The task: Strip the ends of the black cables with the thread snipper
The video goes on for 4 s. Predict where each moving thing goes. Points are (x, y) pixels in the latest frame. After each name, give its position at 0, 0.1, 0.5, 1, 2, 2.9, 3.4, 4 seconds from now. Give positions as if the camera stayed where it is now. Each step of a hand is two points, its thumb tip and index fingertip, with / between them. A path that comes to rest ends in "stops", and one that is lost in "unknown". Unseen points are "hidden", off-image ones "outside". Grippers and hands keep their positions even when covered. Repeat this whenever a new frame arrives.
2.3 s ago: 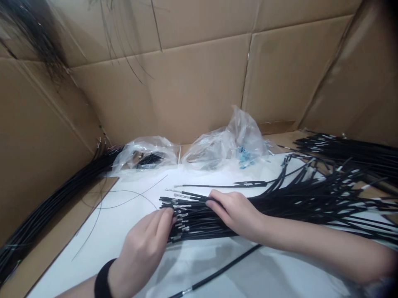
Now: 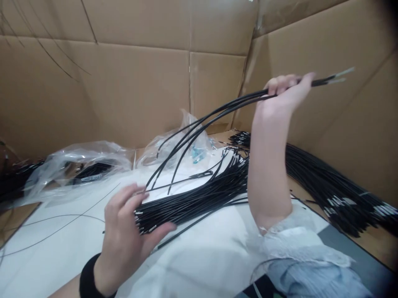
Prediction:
small bunch of black cables: (230, 108) (221, 113) (216, 132) (201, 172) (175, 200) (169, 251) (168, 210) (170, 212)
left hand: (169, 215)/(150, 191) (171, 184)/(140, 148) (160, 175)/(153, 185) (151, 207)/(152, 199) (134, 216)/(135, 222) unknown
right hand: (328, 66)/(279, 73) (296, 66)/(261, 86) (289, 96)/(278, 108) (254, 137)/(247, 147) (153, 205)/(166, 207) (160, 267)/(168, 277) (151, 221)/(166, 224) (155, 216)/(162, 222)

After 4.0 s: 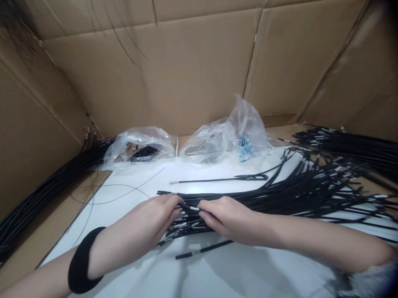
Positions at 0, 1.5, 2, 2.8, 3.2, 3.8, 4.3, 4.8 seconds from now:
small bunch of black cables: (218, 214) (225, 182) (244, 176) (320, 154) (264, 214) (241, 161) (244, 155) (236, 158)
large bundle of black cables: (264, 203) (264, 203) (264, 203) (264, 203) (259, 201) (248, 178) (242, 173) (240, 174)
left hand: (180, 212)/(182, 213) (190, 183)/(190, 171) (190, 179)/(193, 179) (197, 225)/(196, 181) (205, 204)/(211, 187) (206, 186)/(208, 174) (208, 183)/(209, 171) (186, 169)/(175, 146)
right hand: (201, 213)/(207, 221) (193, 185)/(192, 183) (212, 179)/(209, 176) (364, 150)/(374, 163) (324, 221)/(303, 213) (251, 164)/(250, 161) (270, 156)/(259, 149) (274, 167)/(265, 158)

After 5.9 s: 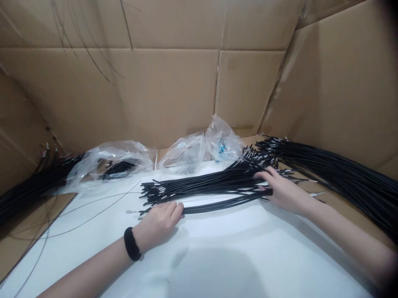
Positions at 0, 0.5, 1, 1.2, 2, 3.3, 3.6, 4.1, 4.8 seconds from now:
left hand: (180, 212)/(182, 209) (187, 214)/(191, 212) (197, 215)/(195, 203) (163, 220)/(163, 208) (157, 214)/(158, 213) (166, 180)/(162, 184) (171, 174)/(169, 179) (172, 174)/(172, 180) (173, 169)/(171, 172)
right hand: (265, 188)/(256, 178) (261, 171)/(265, 157) (270, 176)/(262, 159) (255, 176)/(252, 167) (179, 205)/(178, 205) (189, 177)/(191, 179) (173, 173)/(172, 174) (174, 170)/(177, 173) (170, 169)/(174, 170)

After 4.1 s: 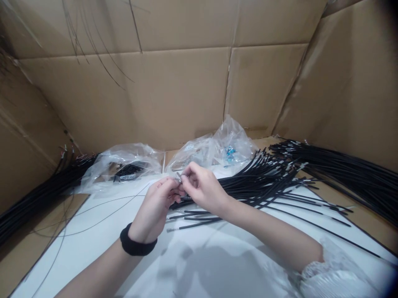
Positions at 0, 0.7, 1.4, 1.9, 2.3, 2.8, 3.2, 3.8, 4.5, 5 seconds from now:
single black cable: (215, 213) (214, 212) (216, 211) (218, 212) (218, 210) (218, 210) (219, 210) (221, 218) stops
left hand: (180, 183)/(180, 189) (181, 178)/(178, 181) (176, 189)/(180, 187) (183, 182)/(181, 190) (182, 187)/(180, 194) (180, 186)/(179, 191) (176, 181)/(178, 180) (181, 177)/(184, 180) (186, 181)/(188, 181) (188, 183)/(189, 183)
right hand: (182, 179)/(184, 182) (177, 178)/(182, 179) (183, 175)/(187, 176) (179, 178)/(184, 188) (182, 180)/(189, 187) (184, 176)/(191, 185) (187, 175)/(193, 181) (195, 196)/(194, 189) (201, 184)/(197, 182) (195, 197)/(192, 194)

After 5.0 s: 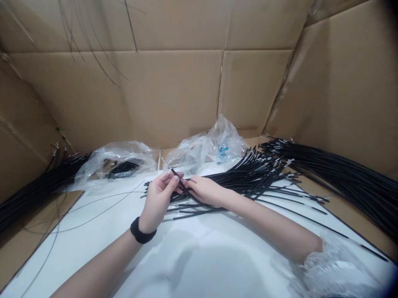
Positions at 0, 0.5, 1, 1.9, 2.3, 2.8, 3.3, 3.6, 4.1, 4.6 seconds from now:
black thread snipper: hidden hidden (190, 176) (206, 178) (203, 171) (206, 148) (207, 147) (207, 148) (206, 152) (192, 153)
single black cable: (210, 207) (211, 208) (213, 212) (217, 222) (211, 218) (216, 219) (209, 235) (206, 237) (204, 226) (187, 248)
left hand: (182, 176)/(183, 177) (181, 176)/(183, 178) (180, 177)/(183, 181) (192, 188)/(188, 194) (187, 179)/(184, 185) (186, 148)/(188, 151) (193, 147)/(194, 152) (192, 149)/(195, 153) (179, 151)/(179, 151) (179, 157)/(181, 160)
right hand: (189, 192)/(187, 189) (191, 201)/(189, 196) (195, 178)/(195, 181) (206, 183)/(203, 184) (200, 175)/(198, 178) (201, 150)/(199, 152) (204, 148)/(202, 152) (204, 149)/(203, 153) (202, 155)/(203, 152) (191, 156)/(193, 155)

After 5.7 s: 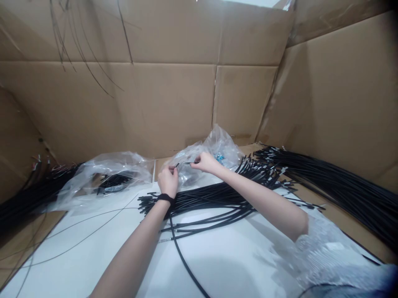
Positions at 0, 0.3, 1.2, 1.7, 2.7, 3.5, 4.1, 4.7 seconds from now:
black thread snipper: (195, 163) (190, 164) (186, 166) (194, 154) (193, 164) (190, 167) (201, 152) (207, 139)
right hand: (191, 165)/(197, 168) (187, 167)/(193, 170) (186, 168)/(187, 170) (182, 160)/(185, 163) (189, 167)/(193, 170) (186, 169)/(191, 172) (191, 153)/(195, 158) (193, 145)/(192, 147)

